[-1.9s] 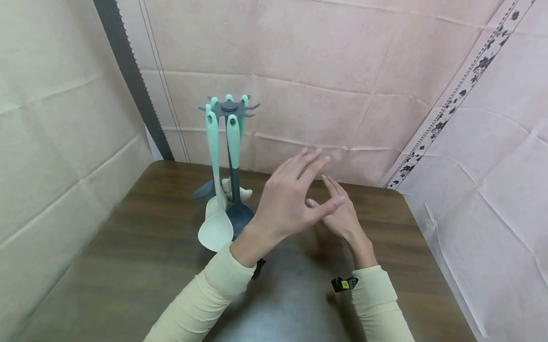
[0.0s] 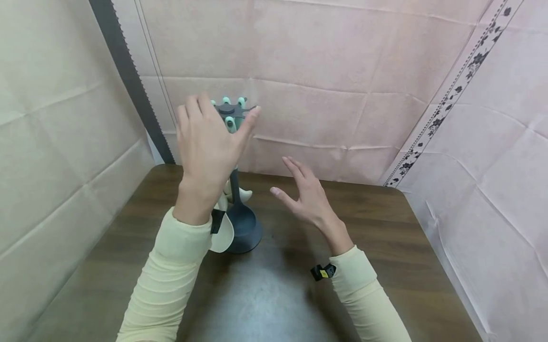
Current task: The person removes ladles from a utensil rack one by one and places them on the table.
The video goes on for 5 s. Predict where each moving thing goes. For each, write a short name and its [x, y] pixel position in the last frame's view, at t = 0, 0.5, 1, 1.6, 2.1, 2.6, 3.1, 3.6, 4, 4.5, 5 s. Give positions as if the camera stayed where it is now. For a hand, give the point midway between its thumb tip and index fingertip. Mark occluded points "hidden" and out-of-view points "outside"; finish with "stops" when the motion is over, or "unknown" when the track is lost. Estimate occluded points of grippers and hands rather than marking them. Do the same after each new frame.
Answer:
dark gray rotating utensil rack: [232, 179] [232, 178] [224, 172] [222, 171] [219, 172] stops
white ladle with mint handle: [242, 194] [242, 194] [237, 152] stops
left hand: [231, 107] [230, 97] [219, 91] [206, 92] [200, 92] [201, 88] [209, 93] stops

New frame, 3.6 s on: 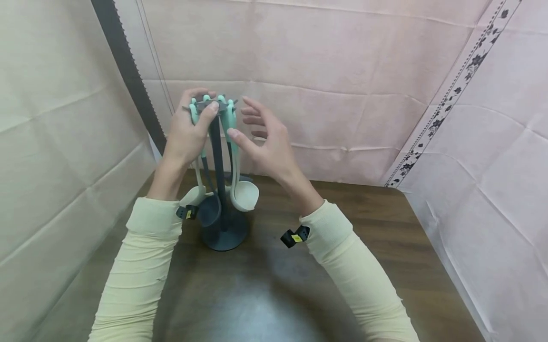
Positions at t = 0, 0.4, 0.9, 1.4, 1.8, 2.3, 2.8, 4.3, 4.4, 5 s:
white ladle with mint handle: [235, 157] [236, 157] [236, 157] [238, 158] [239, 158] [242, 157] [245, 156] [279, 156] [280, 156] [294, 155]
right hand: [234, 115] [228, 117] [230, 124] [232, 122] [234, 122] [236, 122] [238, 119] [268, 117] [271, 117] [287, 116]

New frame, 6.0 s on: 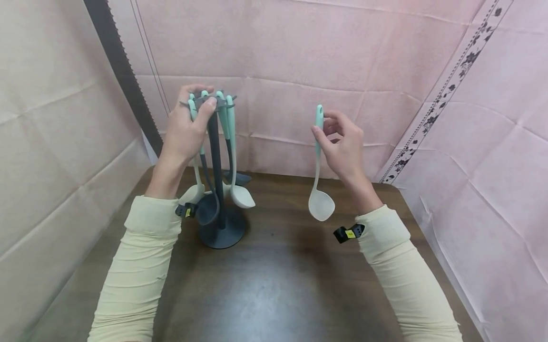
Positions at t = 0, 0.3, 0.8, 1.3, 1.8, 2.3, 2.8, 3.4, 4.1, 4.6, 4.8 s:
white ladle with mint handle: [318, 162] [327, 167] [340, 172] [349, 179] [364, 190] [378, 203] [391, 220] [402, 237] [407, 246] [408, 252] [408, 255]
right hand: [313, 122] [323, 126] [337, 131] [346, 138] [360, 147] [374, 162] [385, 177] [391, 193] [392, 205] [393, 215] [392, 218]

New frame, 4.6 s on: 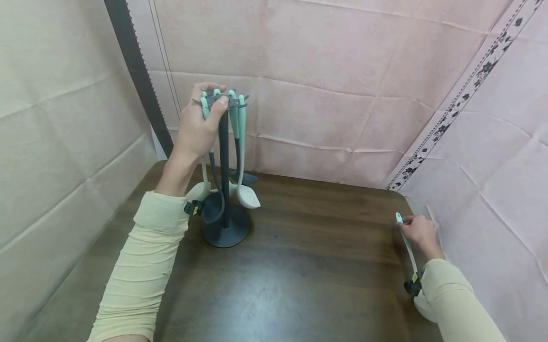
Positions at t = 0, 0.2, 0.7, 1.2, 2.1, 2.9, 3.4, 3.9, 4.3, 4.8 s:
white ladle with mint handle: [413, 260] [411, 262] [413, 264] [413, 266] [411, 265] [401, 254] stops
right hand: [398, 222] [397, 225] [397, 229] [396, 229] [396, 230] [387, 216] [376, 210] [365, 196] [355, 187] [341, 180]

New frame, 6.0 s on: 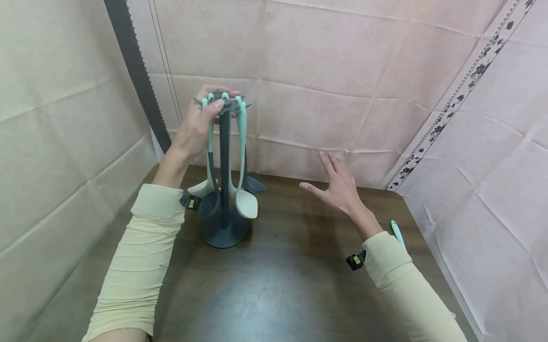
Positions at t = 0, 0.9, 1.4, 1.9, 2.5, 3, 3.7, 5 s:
right hand: [310, 167] [287, 152] [274, 145] [262, 129] [244, 122] [236, 116] stops

